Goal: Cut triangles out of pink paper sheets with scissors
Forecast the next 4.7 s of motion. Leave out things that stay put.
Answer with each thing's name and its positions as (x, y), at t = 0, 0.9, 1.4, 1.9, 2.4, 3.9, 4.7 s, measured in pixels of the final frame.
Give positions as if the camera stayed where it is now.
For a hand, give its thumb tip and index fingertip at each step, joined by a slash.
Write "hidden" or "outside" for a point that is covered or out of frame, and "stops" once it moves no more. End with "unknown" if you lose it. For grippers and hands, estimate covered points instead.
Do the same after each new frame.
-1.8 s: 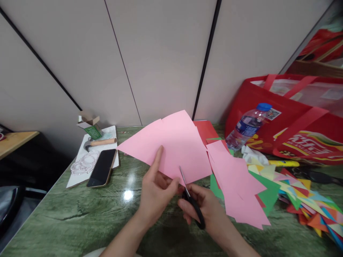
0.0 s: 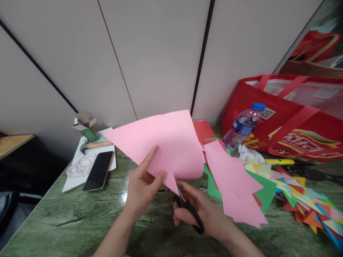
black-handled scissors: (184, 201) (190, 200) (189, 200) (190, 199) (193, 197) stops
pink paper sheet (large triangle): (161, 144) (167, 146) (167, 146) (167, 147) (170, 149) (160, 149) (162, 151)
left hand: (164, 171)/(155, 147) (173, 179)/(162, 151) (173, 179)/(162, 151) (176, 181)/(166, 152) (179, 183)/(169, 154) (167, 174)/(163, 155) (168, 175)/(164, 155)
right hand: (172, 215)/(167, 186) (171, 207)/(176, 200) (171, 202)/(175, 201) (171, 206)/(177, 199) (172, 205)/(177, 195) (175, 200)/(176, 191) (177, 196)/(178, 192)

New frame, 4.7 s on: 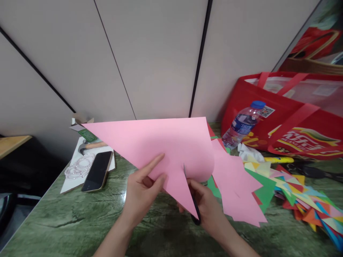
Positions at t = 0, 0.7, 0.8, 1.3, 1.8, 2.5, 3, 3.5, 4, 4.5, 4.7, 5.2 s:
black-handled scissors: (193, 197) (193, 195) (192, 195) (192, 196) (195, 194) (193, 187) (193, 186) (197, 183) (197, 182) (200, 191) (201, 191) (198, 189)
pink paper sheet (large triangle): (160, 151) (159, 151) (160, 150) (154, 151) (163, 156) (163, 156) (164, 157) (169, 163) (169, 163) (169, 163) (169, 163) (167, 167)
left hand: (167, 175)/(163, 155) (166, 175)/(159, 153) (164, 174)/(157, 152) (161, 174)/(162, 159) (166, 178)/(167, 161) (167, 177)/(166, 159) (167, 178)/(167, 160) (172, 182)/(173, 164) (172, 182)/(172, 163) (172, 183)/(172, 161) (167, 181)/(161, 154) (162, 176)/(165, 162)
right hand: (175, 197)/(177, 193) (179, 193)/(178, 196) (177, 196)/(178, 197) (174, 202)/(175, 191) (175, 201)/(178, 185) (178, 196)/(177, 188) (177, 195)/(178, 187) (181, 193)/(182, 182) (183, 192)/(184, 184) (185, 188)/(183, 184) (183, 190)/(182, 184) (182, 195)/(183, 183)

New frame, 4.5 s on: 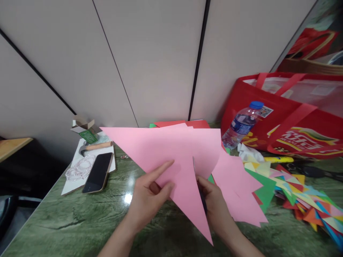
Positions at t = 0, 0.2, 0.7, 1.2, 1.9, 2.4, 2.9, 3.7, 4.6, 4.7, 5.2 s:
black-handled scissors: (200, 191) (201, 192) (198, 190) (200, 191) (200, 193) (199, 192) (203, 192) (202, 184) (203, 192) (203, 193) (203, 185)
pink paper sheet (large triangle): (169, 163) (169, 164) (168, 168) (170, 169) (170, 170) (169, 173) (174, 178) (174, 178) (171, 177) (170, 177) (175, 185)
left hand: (172, 183)/(172, 162) (167, 181)/(161, 155) (162, 176)/(165, 163) (165, 177)/(167, 163) (156, 174)/(152, 154) (152, 171)/(154, 159) (156, 175)/(160, 165) (157, 176)/(162, 164) (143, 168)/(140, 149) (144, 167)/(142, 149) (150, 172)/(155, 162)
right hand: (185, 188)/(183, 185) (183, 190)/(182, 185) (183, 196)/(183, 183) (185, 189)/(182, 178) (184, 191)/(181, 181) (184, 191)/(182, 180) (185, 188)/(185, 177) (187, 187)/(186, 178) (187, 189)/(185, 178) (186, 189)/(184, 178) (187, 188)/(188, 177)

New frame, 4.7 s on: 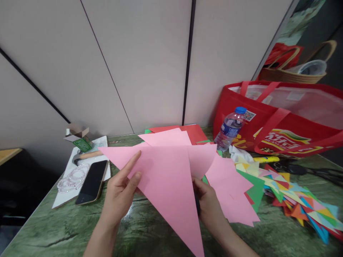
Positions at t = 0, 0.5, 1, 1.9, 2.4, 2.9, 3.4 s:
black-handled scissors: (196, 196) (196, 188) (197, 187) (199, 190) (201, 188) (201, 190) (197, 185)
pink paper sheet (large triangle): (165, 182) (170, 190) (170, 190) (171, 191) (173, 193) (173, 193) (147, 171)
left hand: (139, 173)/(137, 155) (145, 178)/(150, 168) (146, 178)/(151, 168) (147, 179)/(151, 168) (149, 181)/(154, 169) (148, 183)/(154, 170) (130, 163)/(126, 153)
right hand: (181, 193)/(178, 182) (181, 192)/(182, 182) (183, 192)/(183, 182) (183, 190)/(184, 181) (187, 186)/(186, 180) (187, 186)/(186, 180) (185, 183)/(188, 178)

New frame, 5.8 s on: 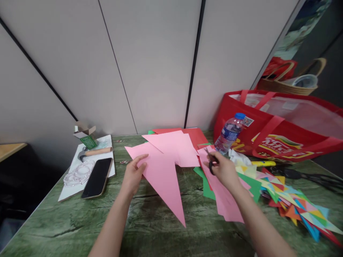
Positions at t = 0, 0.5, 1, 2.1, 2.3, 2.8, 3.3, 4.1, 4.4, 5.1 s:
black-handled scissors: (211, 161) (199, 170) (206, 164) (203, 151) (198, 166) (199, 168) (178, 191) (181, 190) stops
pink paper sheet (large triangle): (161, 172) (175, 152) (192, 150) (188, 140) stops
pink paper sheet with slanted edge: hidden (143, 150) (153, 149) (150, 133) (148, 131) (161, 147) (162, 147) (170, 150) stops
left hand: (150, 162)/(149, 155) (154, 153)/(137, 143) (163, 147)/(164, 147) (141, 149)/(121, 126) (149, 152)/(130, 138) (164, 157)/(162, 153) (161, 159)/(161, 162) (172, 167)/(172, 171) stops
right hand: (206, 162)/(208, 158) (187, 169)/(195, 165) (199, 161)/(203, 159) (195, 146)/(196, 150) (184, 167)/(191, 161) (187, 166)/(192, 162) (169, 203)/(169, 190) (172, 196)/(172, 189) (172, 197)/(172, 189) (169, 201)/(172, 191)

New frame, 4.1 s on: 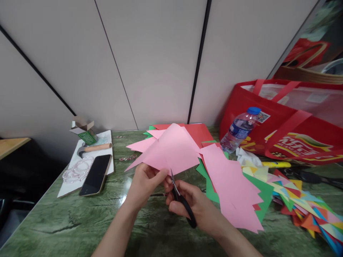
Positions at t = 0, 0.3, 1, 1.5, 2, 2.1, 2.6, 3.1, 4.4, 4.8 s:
pink paper sheet with slanted edge: (169, 151) (169, 151) (169, 152) (168, 151) (168, 152) (168, 151) (161, 144) (161, 145) (158, 149) (168, 147)
left hand: (170, 170)/(170, 175) (171, 171)/(170, 176) (171, 171)/(170, 175) (170, 170)/(169, 175) (170, 170)/(170, 173) (169, 170)/(168, 171) (164, 170)/(162, 169) (167, 172)/(164, 171) (159, 162)/(138, 139) (160, 164)/(153, 144)
right hand: (169, 206)/(170, 195) (168, 208)/(169, 196) (165, 212)/(170, 198) (165, 207)/(170, 200) (166, 203)/(171, 201) (166, 203)/(171, 201) (163, 211)/(166, 197) (163, 211)/(165, 196) (163, 200)/(168, 197) (163, 202)/(168, 198)

